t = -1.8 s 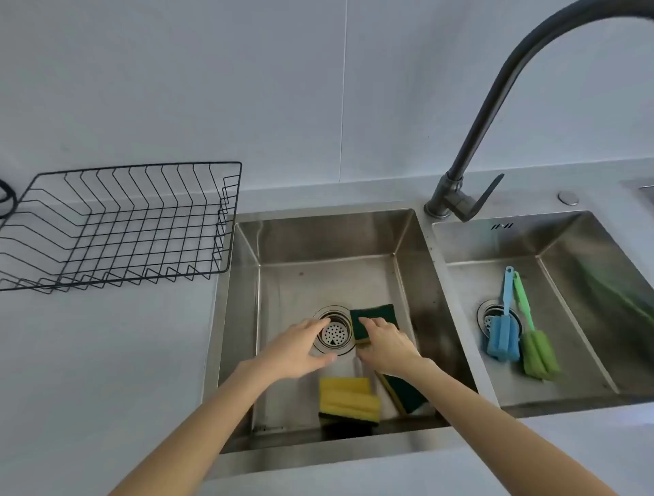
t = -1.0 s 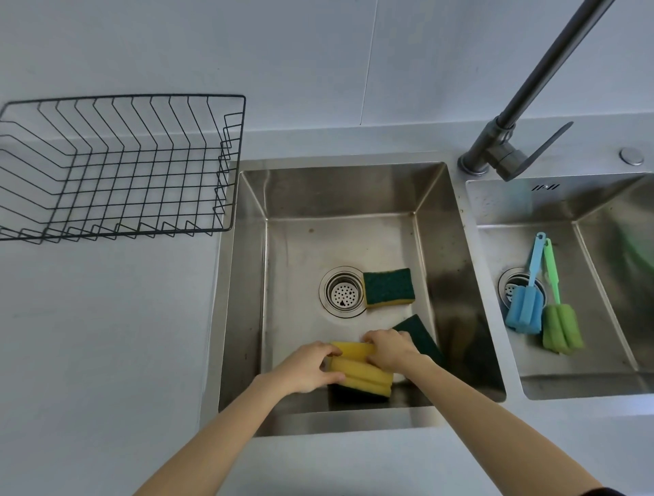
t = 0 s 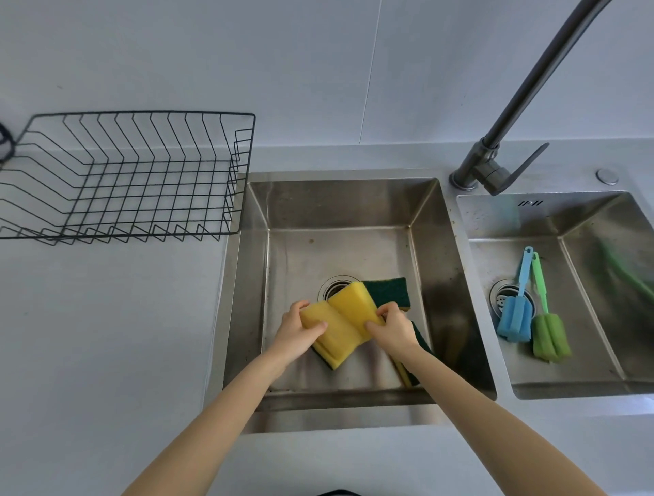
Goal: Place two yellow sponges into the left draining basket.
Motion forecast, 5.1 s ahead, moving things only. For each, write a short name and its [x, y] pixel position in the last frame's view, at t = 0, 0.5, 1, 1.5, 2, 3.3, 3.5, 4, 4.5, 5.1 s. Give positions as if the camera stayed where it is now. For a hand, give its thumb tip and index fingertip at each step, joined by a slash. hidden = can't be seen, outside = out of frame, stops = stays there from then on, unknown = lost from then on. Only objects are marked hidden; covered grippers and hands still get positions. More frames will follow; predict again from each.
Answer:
yellow sponge: [330, 333] [307, 308] [240, 280] [146, 224] [98, 175] [132, 178] [138, 173] [166, 160] [173, 165] [168, 162]
yellow sponge: [357, 308] [360, 281] [314, 246] [229, 187] [171, 136] [204, 158] [206, 160] stops
left hand: [328, 318]/[311, 299] [302, 291]/[290, 270] [234, 264]/[220, 235] [135, 207]/[127, 180] [86, 164]/[78, 145] [114, 172]/[110, 159] [118, 161]/[111, 152] [149, 143]/[149, 146] [177, 167]/[155, 141] [177, 167]/[155, 139]
right hand: [365, 322]/[376, 311] [375, 285]/[384, 282] [335, 249]/[346, 249] [255, 189]/[273, 191] [198, 138]/[211, 151] [217, 186]/[189, 156] [217, 189]/[188, 160] [221, 177]/[198, 145] [216, 179]/[200, 147] [210, 182]/[197, 144]

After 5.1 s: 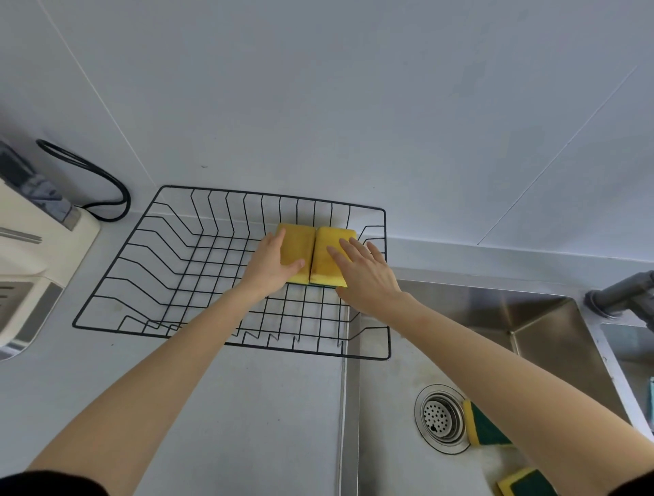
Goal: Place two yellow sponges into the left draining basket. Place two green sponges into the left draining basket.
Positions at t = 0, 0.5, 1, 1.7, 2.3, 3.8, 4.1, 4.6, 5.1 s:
green and yellow sponge: [485, 426] [485, 426] [485, 426] [485, 426] [495, 422] [475, 407] [482, 410] [452, 401] [380, 365]
green and yellow sponge: [526, 484] [526, 484] [526, 484] [526, 484] [498, 485] [505, 421] [513, 419] [503, 400] [455, 357]
left hand: [305, 260]/[282, 225] [336, 279]/[318, 226] [450, 356]/[437, 289] [525, 437]/[502, 380] [513, 462]/[508, 414] [514, 431]/[488, 416] [529, 441]/[490, 414] [496, 449]/[449, 400] [398, 413]/[364, 366]
right hand: [339, 281]/[329, 237] [374, 297]/[373, 243] [498, 375]/[496, 314] [553, 459]/[540, 413] outside/[521, 459] [562, 426]/[546, 420] [565, 443]/[559, 416] [569, 438]/[558, 412] [510, 396]/[499, 371]

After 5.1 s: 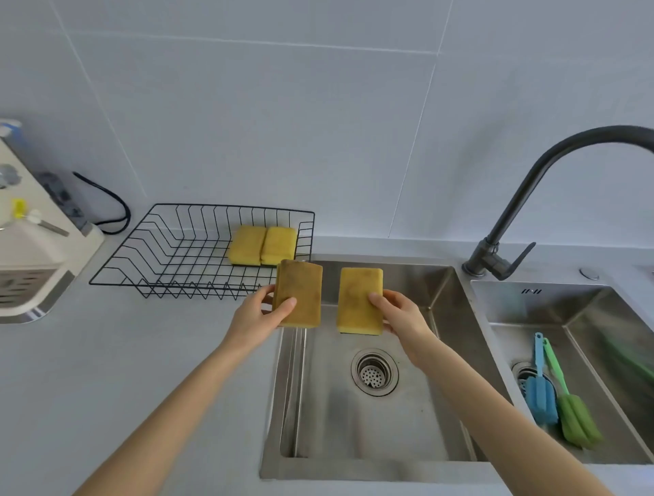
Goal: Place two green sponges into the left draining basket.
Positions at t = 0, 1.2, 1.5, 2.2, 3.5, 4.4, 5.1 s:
green and yellow sponge: [298, 294] [164, 225] [159, 226] [160, 232] [192, 240] [187, 242] [187, 242]
green and yellow sponge: [360, 301] [221, 230] [201, 229] [211, 241] [217, 244] stops
left hand: [294, 295]/[281, 283] [154, 225]/[151, 226] [150, 228]/[148, 230] [149, 234]/[150, 236] [195, 243]/[178, 239] [192, 233]/[175, 220] [252, 219]/[238, 191]
right hand: [368, 292]/[374, 291] [226, 223]/[239, 234] [206, 228]/[215, 228] [205, 266]/[192, 240] [220, 263]/[214, 238] [227, 250]/[220, 220] [300, 241]/[304, 202]

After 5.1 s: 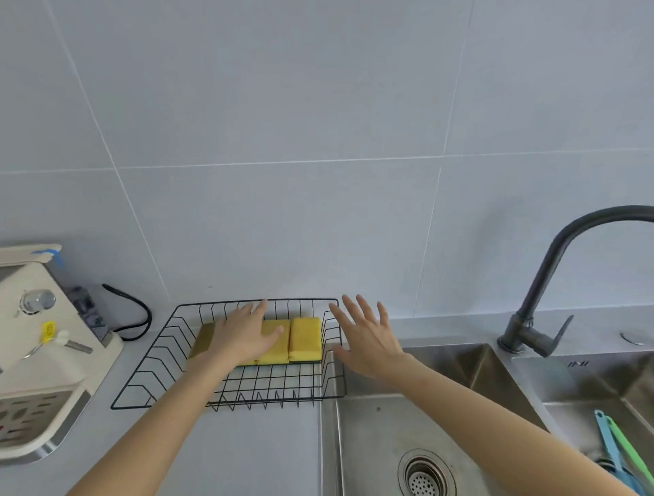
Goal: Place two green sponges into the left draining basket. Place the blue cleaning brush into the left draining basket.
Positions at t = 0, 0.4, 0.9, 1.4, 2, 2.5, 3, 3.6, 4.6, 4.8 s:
blue cleaning brush: [612, 450] [612, 450] [612, 450] [612, 450] [612, 450] [635, 467] [617, 467] [635, 441] [592, 399] [549, 396]
left hand: [286, 322]/[268, 293] [358, 339]/[340, 296] [495, 382]/[465, 335] [629, 418]/[589, 371] outside/[628, 415] outside/[612, 467] outside/[610, 492] [637, 472]/[607, 449] [569, 433]/[545, 391] [516, 426]/[500, 386]
right hand: [336, 340]/[334, 298] [428, 358]/[426, 311] [550, 400]/[543, 351] outside/[649, 388] outside [628, 458]/[631, 468] [614, 463]/[615, 464] [625, 424]/[625, 430] [610, 361]/[592, 365] [578, 351]/[562, 352]

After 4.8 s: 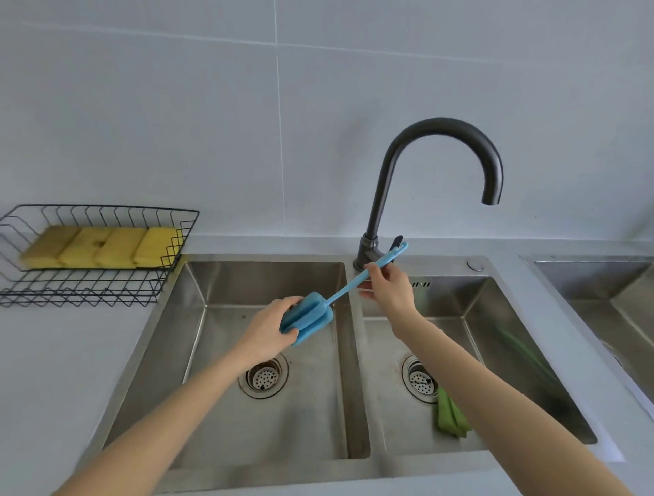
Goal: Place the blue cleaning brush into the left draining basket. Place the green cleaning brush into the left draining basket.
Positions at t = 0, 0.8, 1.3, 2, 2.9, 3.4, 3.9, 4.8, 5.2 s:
blue cleaning brush: [331, 301] [165, 261] [157, 247] [174, 264] [168, 255] stops
left hand: [296, 325]/[300, 292] [113, 281]/[121, 254] [108, 258]/[116, 239] [128, 271]/[134, 257] [142, 246]/[143, 225] [203, 255]/[205, 225] [308, 275]/[306, 245] [421, 318]/[413, 291] [438, 350]/[427, 327]
right hand: [367, 263]/[362, 266] [212, 220]/[212, 222] [203, 207]/[198, 212] [212, 231]/[211, 233] [223, 230]/[244, 226] [271, 259]/[289, 236] [363, 292]/[373, 267] [453, 333]/[457, 314] [452, 358]/[458, 346]

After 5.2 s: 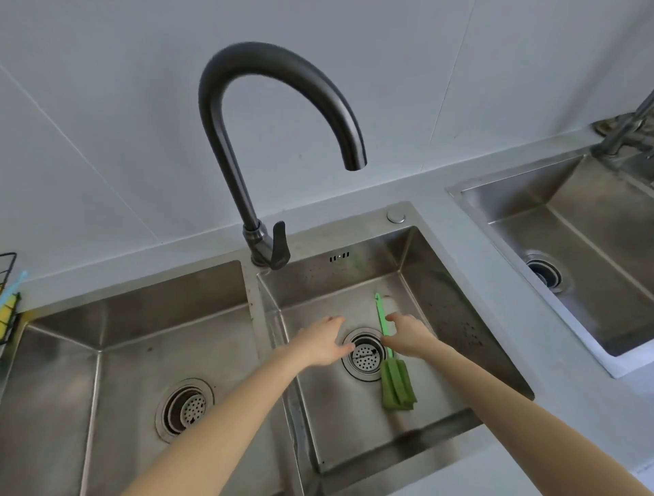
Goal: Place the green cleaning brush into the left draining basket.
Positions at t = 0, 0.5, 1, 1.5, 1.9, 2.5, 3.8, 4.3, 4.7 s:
green cleaning brush: [390, 359] [391, 363] [385, 358] [376, 340] [365, 316] [245, 331] outside outside outside
left hand: [357, 343]/[345, 312] [379, 375]/[364, 356] [390, 384]/[378, 378] [383, 375]/[363, 357] [362, 363]/[346, 339] [226, 403]/[213, 365] outside outside outside
right hand: [380, 338]/[388, 316] [384, 357]/[394, 345] [376, 351]/[387, 348] [372, 330]/[376, 329] [362, 307]/[360, 308] [239, 301]/[240, 303] outside outside outside/[1, 333]

